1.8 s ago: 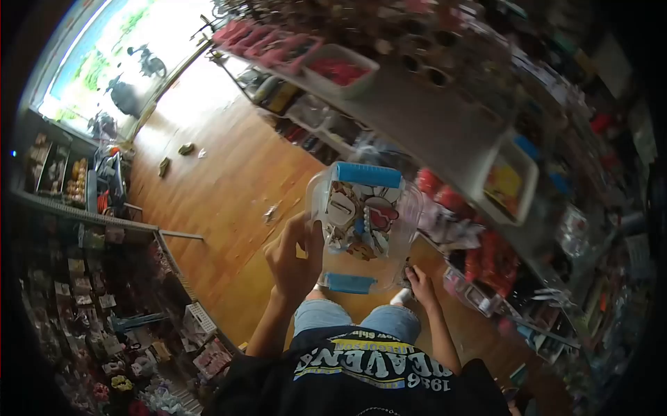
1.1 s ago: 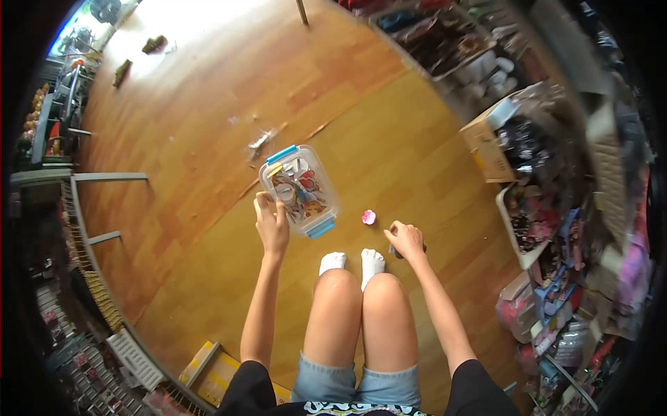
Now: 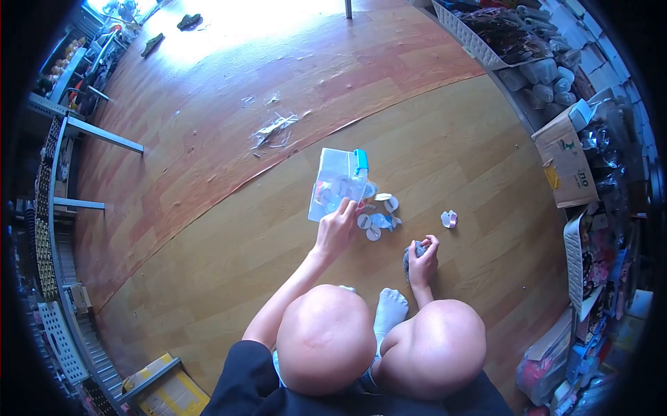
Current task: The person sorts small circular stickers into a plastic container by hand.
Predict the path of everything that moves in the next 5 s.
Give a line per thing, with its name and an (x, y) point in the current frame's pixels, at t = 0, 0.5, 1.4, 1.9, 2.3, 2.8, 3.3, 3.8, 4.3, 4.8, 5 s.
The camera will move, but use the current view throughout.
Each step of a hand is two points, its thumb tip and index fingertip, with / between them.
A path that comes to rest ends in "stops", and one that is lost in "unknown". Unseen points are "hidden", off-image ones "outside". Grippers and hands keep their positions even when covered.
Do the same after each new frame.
clear plastic container with blue latches: (339, 184) (346, 204) (266, 211) (295, 228) (352, 224) (354, 256) (341, 294) (356, 282) (339, 288) (337, 295) (316, 285)
gray fluffy cloth: (414, 255) (413, 254) (397, 261) (396, 263) (357, 243) (358, 273) (351, 297) (350, 290) (339, 304) (334, 315) (373, 303)
bunch of small colorful badges: (365, 206) (384, 210) (351, 216) stops
left hand: (356, 214)/(355, 209) (352, 246)/(359, 237) (253, 230)/(250, 230) (280, 238)/(271, 240) (348, 266)/(341, 264) (343, 304)/(349, 293) (335, 334)/(311, 265) (342, 298)/(326, 245) (317, 285)/(310, 256) (318, 290)/(311, 266) (303, 284)/(286, 259)
right hand: (414, 242)/(428, 237) (412, 243)/(420, 237) (393, 255)/(402, 243) (401, 237)/(402, 234) (370, 224)/(354, 221) (374, 273)/(365, 264) (373, 298)/(361, 277) (380, 275)/(346, 267) (364, 298)/(339, 294) (346, 356)/(342, 326) (363, 327)/(359, 303)

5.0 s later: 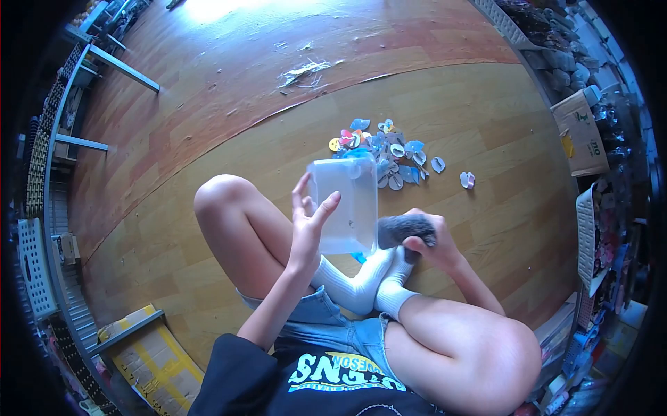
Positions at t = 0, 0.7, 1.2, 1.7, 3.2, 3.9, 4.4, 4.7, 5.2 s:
clear plastic container with blue latches: (343, 206) (324, 191) (338, 207) (343, 217) (315, 195) stops
gray fluffy cloth: (404, 231) (367, 253) (398, 195) (378, 207) (424, 229) (427, 198) (417, 211) (397, 202) (394, 211)
red heart badge: (346, 136) (346, 136) (346, 136) (346, 136) (344, 143) (391, 177) (407, 206) (396, 202) (378, 195)
left hand: (334, 196)/(311, 179) (322, 187)/(286, 169) (313, 191)/(324, 182) (319, 205)/(335, 202) (346, 142)/(340, 135) (382, 169)/(384, 162) (401, 206)/(400, 200) (390, 205)/(389, 198) (374, 196)/(371, 194)
right hand: (392, 256)/(387, 232) (367, 260)/(358, 245) (391, 219)/(406, 187) (350, 234)/(346, 212) (438, 228)/(428, 218) (433, 196)/(419, 182) (423, 200)/(414, 193) (401, 197)/(394, 197) (390, 203)/(384, 200)

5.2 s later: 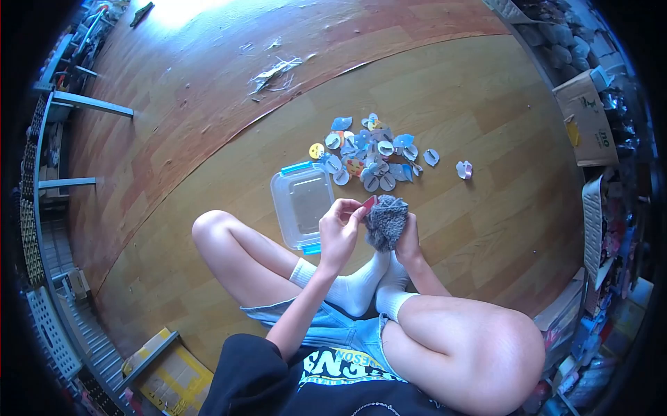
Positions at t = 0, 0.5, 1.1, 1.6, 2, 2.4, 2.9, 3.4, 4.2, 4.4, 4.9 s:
gray fluffy cloth: (387, 222) (422, 216) (432, 209) (382, 216) (383, 232) (372, 240) (371, 238) (396, 226) (419, 211) (411, 216) (381, 227)
red heart badge: (369, 204) (302, 198) stops
yellow emoji badge: (317, 151) (317, 151) hidden hidden hidden hidden (351, 230) (315, 209) (305, 213) stops
left hand: (363, 209)/(361, 206) (293, 161)/(286, 165) (312, 159)/(314, 151) (369, 208)/(369, 197) (369, 224)/(360, 217) (360, 226)/(360, 219) (348, 227)/(347, 220) (311, 215)/(310, 209) (364, 168)/(363, 163) (364, 179)/(366, 177) (356, 222)/(359, 210)
right hand: (381, 214)/(375, 211) (443, 211)/(427, 196) (430, 232)/(434, 213) (382, 208)/(378, 198) (380, 219)/(376, 217) (369, 228)/(362, 226) (369, 225)/(362, 222) (417, 206)/(405, 200) (418, 208)/(414, 188) (432, 210)/(415, 197) (386, 212)/(374, 204)

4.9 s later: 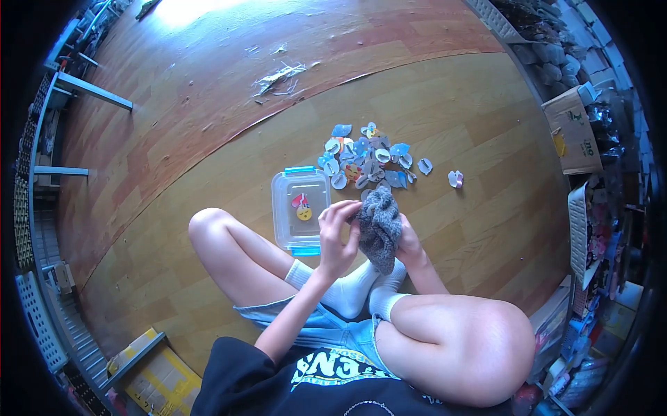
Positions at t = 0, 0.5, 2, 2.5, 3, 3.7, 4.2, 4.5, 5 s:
clear plastic container with blue latches: (302, 211) (302, 211) (302, 211) (302, 211) (302, 211) (309, 205) (315, 208) stops
gray fluffy cloth: (379, 228) (371, 234) (403, 218) (414, 218) (393, 226) (373, 236) (363, 229) (375, 226) (373, 231)
blue badge: hidden hidden (309, 202) (322, 194) stops
left hand: (357, 222)/(361, 210) (353, 228)/(356, 215) (303, 204)/(302, 202) (358, 189)/(359, 178) (375, 193)/(379, 188) (334, 246)/(335, 229) (348, 242)/(346, 217) (360, 236)/(357, 223) (359, 227)/(352, 224)
right hand: (385, 213)/(373, 206) (367, 221)/(360, 217) (425, 199)/(410, 193) (439, 203)/(425, 195) (413, 209)/(393, 202) (382, 219)/(377, 215) (362, 230)/(358, 219) stops

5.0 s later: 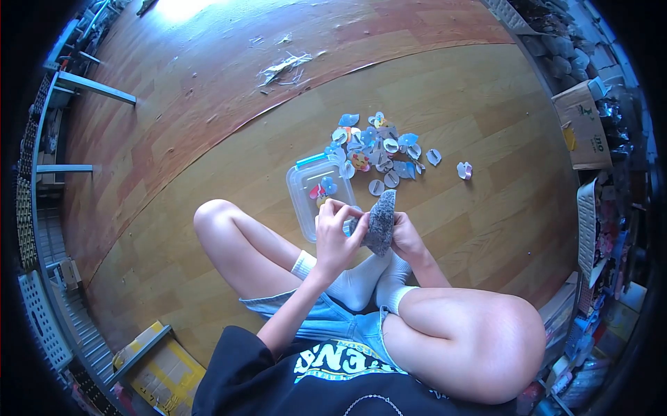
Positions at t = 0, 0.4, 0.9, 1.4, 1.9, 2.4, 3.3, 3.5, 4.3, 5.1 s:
gray fluffy cloth: (380, 223) (383, 227) (403, 216) (412, 199) (413, 194) (394, 209) (391, 218) (391, 216) (392, 213) (422, 227)
yellow grinning emoji badge: hidden hidden (343, 203) (336, 208) (330, 212) (324, 216) stops
orange emoji badge: (360, 161) (360, 161) (360, 161) (360, 161) hidden hidden hidden hidden (357, 204) (319, 206)
left hand: (366, 218)/(360, 215) (375, 227)/(367, 221) (336, 204)/(336, 200) (337, 174)/(329, 174) (362, 156)/(358, 146) (395, 212)/(387, 190) (382, 217)/(375, 216) (384, 219)/(375, 213) (350, 208)/(349, 204) (370, 160)/(371, 152)
right hand: (375, 223)/(368, 214) (383, 219)/(375, 216) (420, 195)/(402, 189) (433, 195)/(415, 184) (430, 197)/(418, 183) (393, 207)/(391, 197) (394, 211)/(391, 206) (396, 213)/(390, 209) (409, 204)/(399, 194) (436, 206)/(422, 196)

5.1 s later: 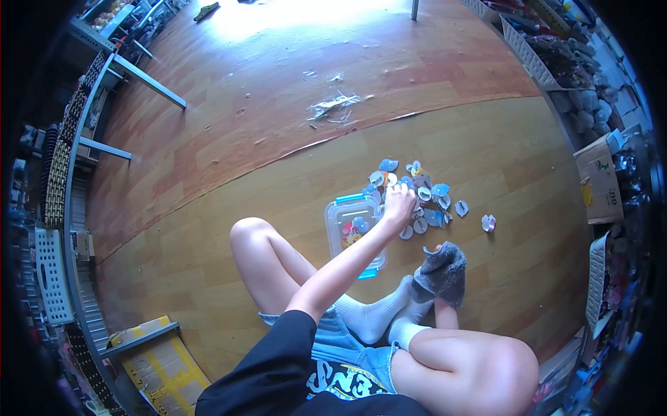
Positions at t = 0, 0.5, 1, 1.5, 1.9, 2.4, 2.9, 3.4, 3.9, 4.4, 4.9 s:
gray fluffy cloth: (442, 272) (430, 249) (415, 250) (421, 259) (408, 254) (412, 263) (410, 256) (450, 247) (438, 247) (417, 249) (407, 259)
yellow-orange round badge: hidden (426, 240) hidden hidden hidden hidden (397, 247) (357, 242) stops
pink-edged round badge: hidden hidden hidden hidden hidden (391, 180) (391, 180) (391, 180) (406, 198) (421, 216) hidden
left hand: (403, 205)/(405, 197) (420, 240)/(423, 228) (395, 264)/(397, 251) (405, 271)/(404, 255) (399, 258)/(397, 246) (408, 261)/(407, 253) (397, 244)/(390, 240) (361, 200)/(359, 199) (393, 191)/(392, 181) (414, 219)/(411, 215) (395, 268)/(397, 255)
right hand: (458, 255)/(446, 244) (441, 246)/(429, 233) (415, 253)/(412, 243) (421, 251)/(419, 244) (405, 259)/(403, 246) (412, 252)/(406, 246) (413, 250)/(410, 243) (425, 248)/(447, 227) (458, 242)/(447, 227) (426, 250)/(421, 239) (400, 260)/(400, 250)

